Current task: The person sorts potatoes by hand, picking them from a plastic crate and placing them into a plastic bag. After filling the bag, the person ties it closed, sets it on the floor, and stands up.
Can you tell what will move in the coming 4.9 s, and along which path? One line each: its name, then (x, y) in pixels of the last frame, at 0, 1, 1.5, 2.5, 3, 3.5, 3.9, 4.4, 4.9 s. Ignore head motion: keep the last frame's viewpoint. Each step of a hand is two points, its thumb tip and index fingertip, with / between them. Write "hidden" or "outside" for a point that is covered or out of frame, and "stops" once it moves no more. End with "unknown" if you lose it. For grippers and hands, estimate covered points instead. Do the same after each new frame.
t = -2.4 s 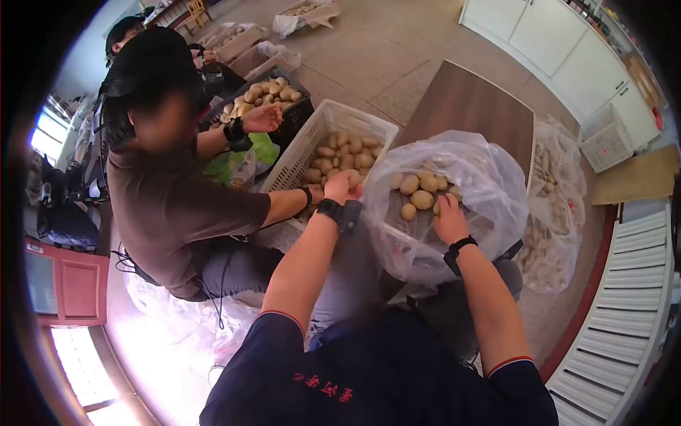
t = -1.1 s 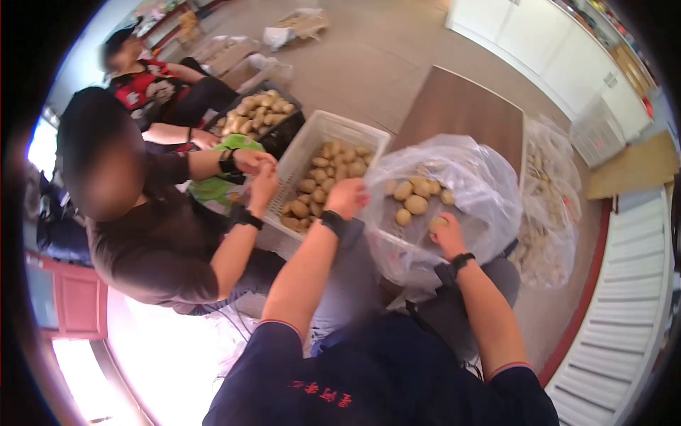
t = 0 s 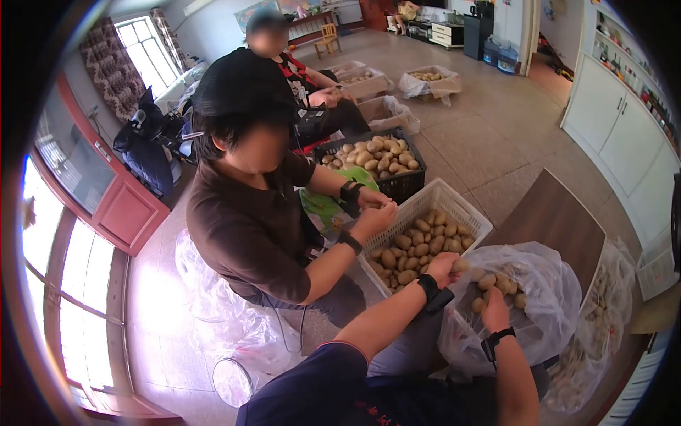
potato: (461, 266) (442, 262) hidden hidden hidden hidden hidden hidden hidden
potato: (487, 282) (502, 317) (494, 331) (482, 296) (468, 279) (454, 266) (452, 263) (440, 262) (437, 263)
potato: (520, 301) (520, 301) (520, 301) (520, 301) (520, 301) (520, 301) (520, 301) (519, 300) (505, 317)
left hand: (458, 255)/(460, 257) (438, 263)/(441, 261) (447, 254)/(450, 254) (460, 261)/(463, 261) (473, 265)/(474, 273) (452, 253)/(456, 257) (448, 253)/(452, 257) (437, 254)/(440, 255) (437, 270)/(436, 271)
right hand: (486, 302)/(490, 289) (497, 328)/(502, 314) (490, 338)/(498, 324) (486, 294)/(483, 292) (478, 271)/(470, 275) (493, 299)/(494, 294) (530, 303)/(534, 296) (518, 306)/(524, 296) (500, 322)/(511, 312)

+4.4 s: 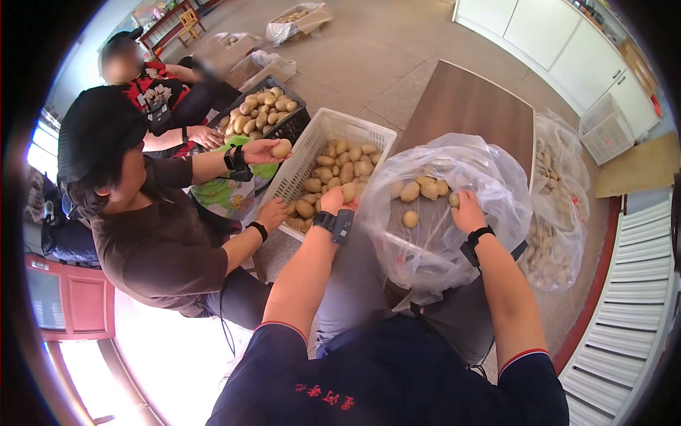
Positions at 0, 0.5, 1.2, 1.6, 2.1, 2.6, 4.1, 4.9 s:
potato: (454, 199) (446, 222) (437, 225) (407, 211) (375, 187) (356, 188) hidden hidden
potato: hidden hidden hidden hidden hidden (471, 200) (446, 219) (370, 192)
left hand: (342, 186)/(346, 185) (352, 200)/(352, 202) (374, 185)/(376, 183) (405, 208)/(406, 197) (381, 187)/(379, 183) (349, 181)/(351, 186) (367, 183)/(369, 184) (369, 179)/(375, 182)
right hand: (455, 207)/(459, 194) (442, 230)/(449, 215) (439, 221)/(438, 215) (413, 197)/(404, 205) (432, 208)/(437, 204) (467, 211)/(475, 196) (440, 222)/(443, 212) (403, 210)/(407, 197)

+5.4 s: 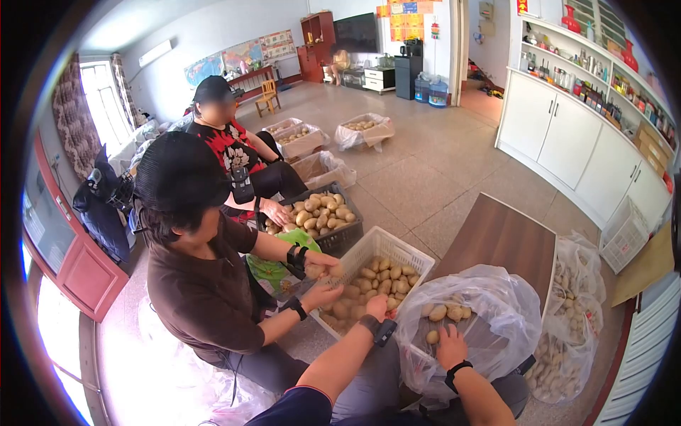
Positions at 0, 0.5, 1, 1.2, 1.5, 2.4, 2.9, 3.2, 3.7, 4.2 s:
potato: (433, 337) (438, 341) (442, 345) (439, 335) (426, 325) (399, 304) (389, 303) hidden hidden hidden
potato: hidden hidden (454, 312) (454, 312) (454, 312) (454, 312) (454, 312) (453, 311) (450, 321) (441, 334)
left hand: (386, 294)/(389, 297) (387, 304)/(388, 306) (393, 305)/(393, 305) (405, 299)/(408, 300) (411, 302)/(413, 303) (402, 298)/(403, 299) (387, 295)/(387, 297) (389, 295)/(388, 297) (393, 295)/(392, 298) (395, 296)/(397, 299)
right hand: (442, 345)/(441, 330) (436, 350)/(434, 342) (446, 340)/(443, 334) (441, 333)/(438, 329) (431, 322)/(426, 322) (422, 329)/(421, 327) (452, 326)/(458, 313) (454, 323)/(453, 310) (449, 332)/(447, 322) (441, 346)/(439, 336)

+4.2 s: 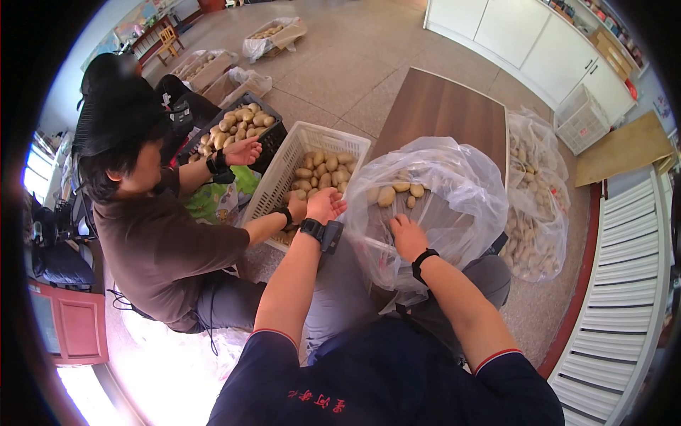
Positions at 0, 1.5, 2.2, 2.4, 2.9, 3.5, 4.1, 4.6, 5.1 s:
potato: (396, 220) (335, 196) (334, 199) hidden hidden hidden hidden hidden hidden
potato: (386, 196) (386, 196) (394, 216) (395, 229) (405, 228) (370, 211) (339, 197) (337, 199) hidden
small potato: (411, 201) (411, 201) (411, 201) (411, 201) (411, 201) (411, 201) (411, 201) (415, 205) (418, 216)
left hand: (333, 188)/(336, 191) (327, 187)/(330, 187) (323, 192)/(327, 194) (323, 196)/(330, 197) (329, 189)/(333, 191) (367, 196)/(370, 199) (337, 185)/(342, 190) stops
right hand: (399, 234)/(394, 222) (392, 210)/(393, 190) (394, 228)/(391, 216) (395, 236)/(392, 223) (404, 223)/(402, 222) (385, 204)/(376, 207) (409, 216)/(411, 201) (416, 219)/(413, 213) (417, 218)/(417, 220)

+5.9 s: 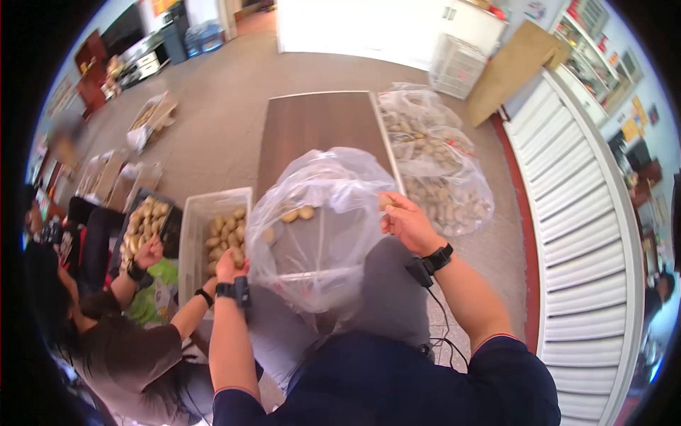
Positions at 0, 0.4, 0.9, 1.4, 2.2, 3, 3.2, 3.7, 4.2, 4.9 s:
small potato: (385, 201) (429, 239) hidden hidden hidden hidden hidden hidden hidden hidden
potato: hidden hidden hidden hidden hidden (260, 184) (260, 184) (260, 184) (260, 184) (276, 269)
left hand: (231, 247)/(237, 249) (228, 248)/(236, 254) (227, 250)/(233, 252) (222, 256)/(225, 259) (249, 244)/(250, 243) (266, 242)/(253, 239) (268, 241)/(256, 236) (266, 240)/(262, 240) (263, 241)/(257, 242) (258, 247)/(249, 244)
right hand: (389, 207)/(380, 199) (434, 232)/(432, 239) (470, 344)/(471, 342) (450, 255)/(451, 254) (321, 225)/(327, 214) (326, 179)/(337, 166) (320, 180)/(333, 172) (311, 204)/(323, 195) (325, 207)/(330, 198) (308, 279)/(299, 273)

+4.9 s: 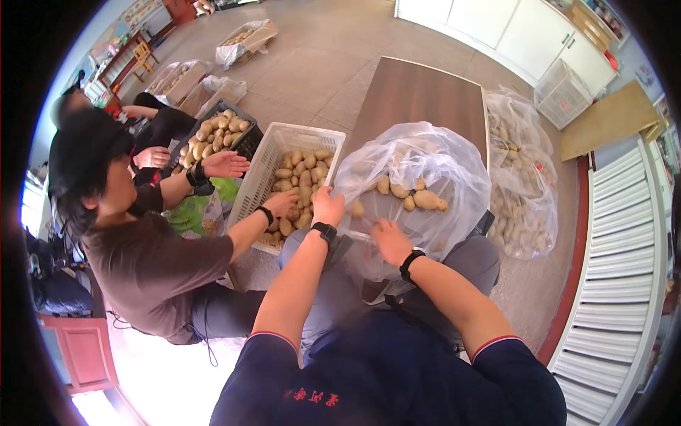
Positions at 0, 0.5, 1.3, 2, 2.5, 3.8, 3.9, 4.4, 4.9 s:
potato: (378, 227) (412, 234) (385, 220) (352, 205) (303, 189) hidden hidden hidden hidden
large knobbly potato: (429, 200) (429, 200) (429, 200) (426, 203) (428, 203) (412, 211) (407, 216) (384, 210) (359, 213)
left hand: (340, 195)/(329, 189) (349, 196)/(346, 190) (382, 220)/(382, 213) (353, 194)/(358, 192) (300, 183)/(303, 181) (311, 185)/(312, 185) (324, 186)/(326, 186) (363, 206)/(370, 212) (350, 199)/(361, 200)
right hand: (379, 245)/(372, 235) (401, 224)/(399, 221) (386, 203)/(378, 223) (410, 207)/(414, 199) (429, 211)/(429, 197) (414, 209)/(418, 207) (411, 210)/(413, 209) (388, 210)/(391, 206) (367, 230)/(369, 217)

